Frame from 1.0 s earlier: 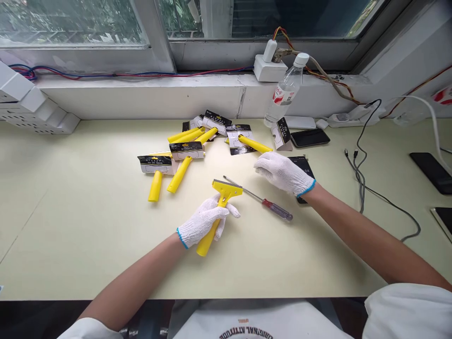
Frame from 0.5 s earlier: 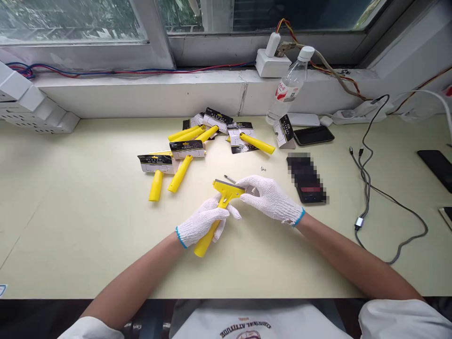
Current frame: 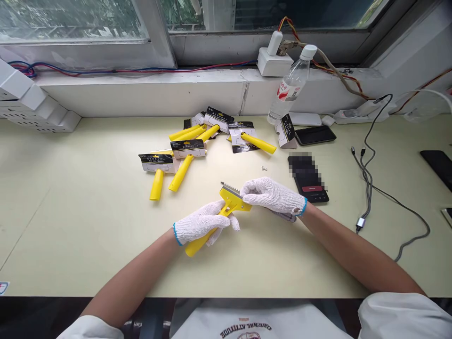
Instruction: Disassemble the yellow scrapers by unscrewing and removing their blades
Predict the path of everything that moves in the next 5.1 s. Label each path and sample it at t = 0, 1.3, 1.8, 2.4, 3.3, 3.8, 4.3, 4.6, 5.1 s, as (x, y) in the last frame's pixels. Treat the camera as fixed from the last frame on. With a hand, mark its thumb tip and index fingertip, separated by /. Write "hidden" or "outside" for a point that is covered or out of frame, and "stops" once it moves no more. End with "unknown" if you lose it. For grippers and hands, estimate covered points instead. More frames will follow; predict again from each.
yellow scraper: (220, 218) (216, 219) (215, 218) (215, 218) (213, 208) (212, 210) (214, 196) (212, 193) (208, 193)
red-handled screwdriver: (263, 203) (263, 203) (263, 203) (278, 185) (283, 187) stops
thin metal blade: (234, 191) (244, 182) stops
yellow clamp plate: (234, 200) (233, 206) (232, 204) (232, 204) (240, 217) (240, 212) (242, 220) (235, 212) (235, 212)
left hand: (231, 222)/(242, 212) (226, 228)/(230, 227) (226, 227)/(232, 223) (225, 226)/(227, 225) (219, 208)/(240, 199) (217, 207)/(232, 195) (210, 198)/(217, 182) (209, 195)/(213, 184) (212, 195)/(206, 203)
right hand: (244, 200)/(245, 203) (253, 185)/(260, 188) (255, 187)/(260, 191) (282, 190)/(286, 196) (238, 232)/(235, 192) (242, 221)/(239, 191) (239, 231)/(237, 198) (247, 218)/(242, 200) unknown

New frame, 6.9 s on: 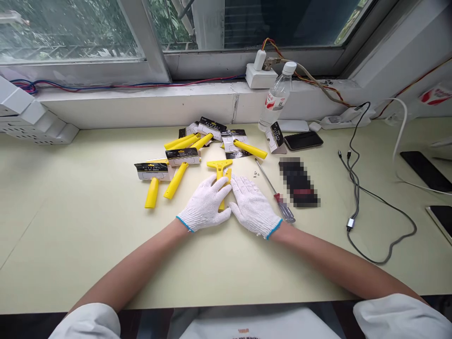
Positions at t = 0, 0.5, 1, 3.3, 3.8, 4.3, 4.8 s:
yellow scraper: (249, 149) (249, 149) (247, 142) (224, 215) (230, 220) (228, 220) (224, 223)
red-handled screwdriver: (275, 192) (275, 192) (275, 192) (275, 192) (275, 192) (276, 191) (289, 179)
black and white cardboard sleeve: (234, 143) (234, 143) (236, 139) (245, 139) stops
left hand: (230, 206)/(236, 188) (227, 203)/(228, 174) (218, 189)/(213, 166) (210, 211)/(211, 205) (220, 217)/(226, 199) (218, 205)/(221, 202) (219, 211)/(216, 208)
right hand: (232, 202)/(232, 179) (235, 175)/(235, 156) (239, 151)/(241, 140) unknown

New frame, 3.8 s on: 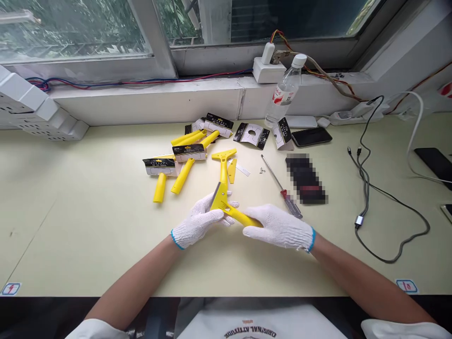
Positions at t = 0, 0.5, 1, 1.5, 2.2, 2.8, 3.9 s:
yellow scraper: (236, 215) (234, 214) (230, 218) (233, 213) (229, 197) (228, 215) (219, 219)
red-handled screwdriver: (281, 188) (282, 187) (296, 175) (301, 180) (309, 188) (298, 194) (293, 199)
left hand: (226, 211)/(232, 194) (224, 200)/(226, 197) (225, 206)/(222, 203) (224, 209)/(222, 185) (218, 199)/(216, 189) (224, 198)/(223, 194) (220, 200)/(224, 198)
right hand: (244, 229)/(253, 229) (276, 196)/(284, 200) (315, 193)/(314, 195) unknown

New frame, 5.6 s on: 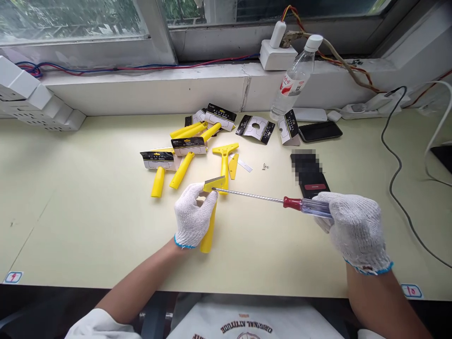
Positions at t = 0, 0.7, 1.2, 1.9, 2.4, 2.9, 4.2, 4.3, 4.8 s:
yellow scraper: (210, 215) (202, 211) (203, 212) stops
left hand: (213, 191)/(213, 185) (206, 186)/(205, 183) (207, 188)/(204, 183) (209, 190)/(207, 185) stops

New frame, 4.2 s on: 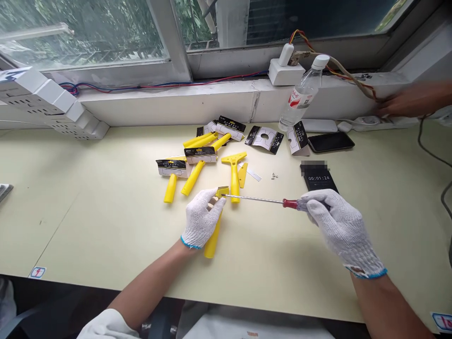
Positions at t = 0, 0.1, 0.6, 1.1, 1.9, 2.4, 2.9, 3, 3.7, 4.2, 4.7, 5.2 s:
yellow scraper: (217, 221) (217, 221) (215, 220) (213, 218) (216, 218) (236, 193) (249, 193) (252, 193) (250, 195) stops
red-handled screwdriver: (280, 202) (280, 200) (277, 205) (273, 204) (283, 201) (309, 188) (341, 175) (335, 167) (332, 160) (332, 175) (329, 185) (326, 193)
left hand: (221, 199)/(220, 191) (221, 199)/(220, 191) (220, 197)/(218, 190) (218, 195)/(217, 189) (222, 194)/(222, 187) (247, 169)/(248, 165) unknown
right hand: (306, 201)/(301, 205) (304, 205)/(304, 206) (292, 201)/(292, 209) (297, 199)/(290, 207) (299, 199)/(303, 202) (344, 186)/(332, 195) (383, 176)/(385, 166) (382, 146)/(384, 161) (381, 139)/(379, 144) (370, 171)/(366, 166) unknown

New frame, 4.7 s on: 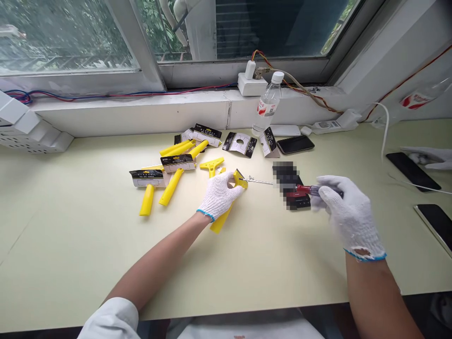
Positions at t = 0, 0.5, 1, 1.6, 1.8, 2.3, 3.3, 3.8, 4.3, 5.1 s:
yellow scraper: (227, 202) (227, 202) (223, 200) (198, 213) (206, 217) (227, 193) (225, 191) (209, 218) (202, 225) (202, 226)
red-handled screwdriver: (291, 183) (293, 189) (300, 192) (292, 208) (280, 215) (284, 216) (268, 220) stops
left hand: (240, 187)/(243, 184) (241, 186)/(243, 184) (233, 186)/(239, 181) (207, 197)/(207, 192) (217, 204)/(218, 195) (240, 183)/(244, 180) (239, 173)/(237, 169) (219, 199)/(220, 196) (212, 207)/(214, 204) (214, 207)/(215, 204)

